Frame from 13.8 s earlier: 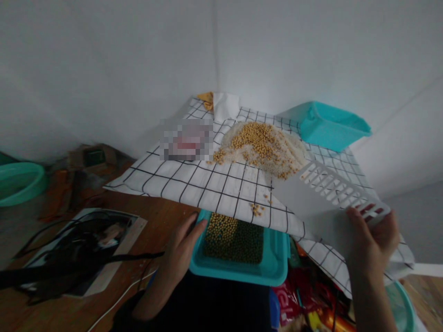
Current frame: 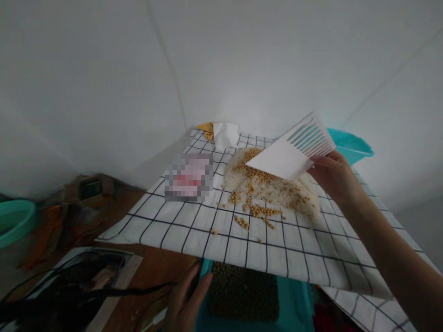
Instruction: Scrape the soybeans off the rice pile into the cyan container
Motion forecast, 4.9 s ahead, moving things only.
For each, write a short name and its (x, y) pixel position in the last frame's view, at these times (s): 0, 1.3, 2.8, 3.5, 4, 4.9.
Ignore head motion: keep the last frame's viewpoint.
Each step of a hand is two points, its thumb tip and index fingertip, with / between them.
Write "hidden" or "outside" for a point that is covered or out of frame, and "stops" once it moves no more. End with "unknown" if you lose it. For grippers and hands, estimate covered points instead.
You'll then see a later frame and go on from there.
white slotted plastic scraper: (294, 151) (281, 215) (322, 213) (340, 219) (332, 218) (306, 197)
cyan container with green and yellow beans: hidden (255, 310) (252, 313) (249, 312) (249, 312) (246, 314)
right hand: (310, 157)/(306, 150) (303, 209)/(303, 203) (346, 209)/(344, 202) (364, 218)/(368, 217) (356, 216)/(357, 215) (323, 188)/(328, 185)

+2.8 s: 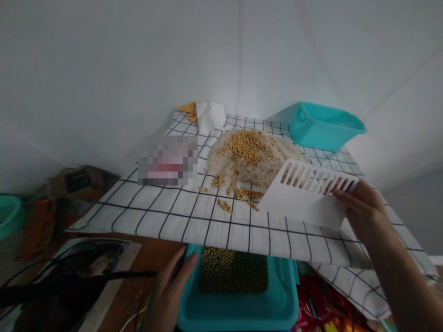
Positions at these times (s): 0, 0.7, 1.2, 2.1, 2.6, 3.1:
white slotted plastic scraper: (308, 194) (325, 198) (317, 198) (293, 178) (294, 179) (288, 200)
left hand: (179, 270)/(189, 258) (171, 277)/(192, 259) (174, 273)/(190, 260) (176, 268)/(181, 261) (180, 268)/(183, 263) unknown
right hand: (331, 188)/(330, 182) (349, 196)/(353, 195) (340, 194)/(342, 194) (310, 168)/(315, 165) (310, 169)/(315, 166) (305, 180)/(308, 174)

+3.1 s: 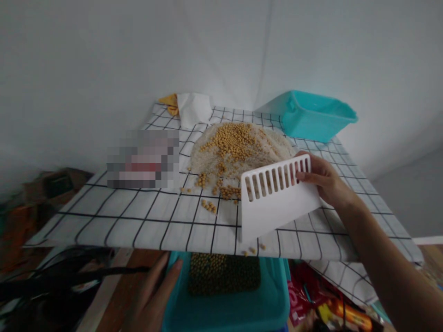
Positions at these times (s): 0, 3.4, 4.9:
white slotted plastic scraper: (278, 196) hidden (287, 165)

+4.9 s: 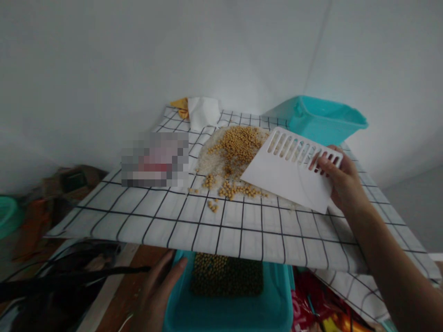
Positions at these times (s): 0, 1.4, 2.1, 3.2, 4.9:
white slotted plastic scraper: (294, 170) (278, 188) (277, 186) (257, 195) hidden
left hand: (175, 268)/(183, 260) (176, 257)/(179, 253) (182, 268)/(182, 258) (181, 260)/(180, 252) (181, 258)/(182, 257)
right hand: (316, 159)/(321, 164) (298, 171)/(301, 174) (295, 166)/(293, 169) (281, 185)/(280, 183) unknown

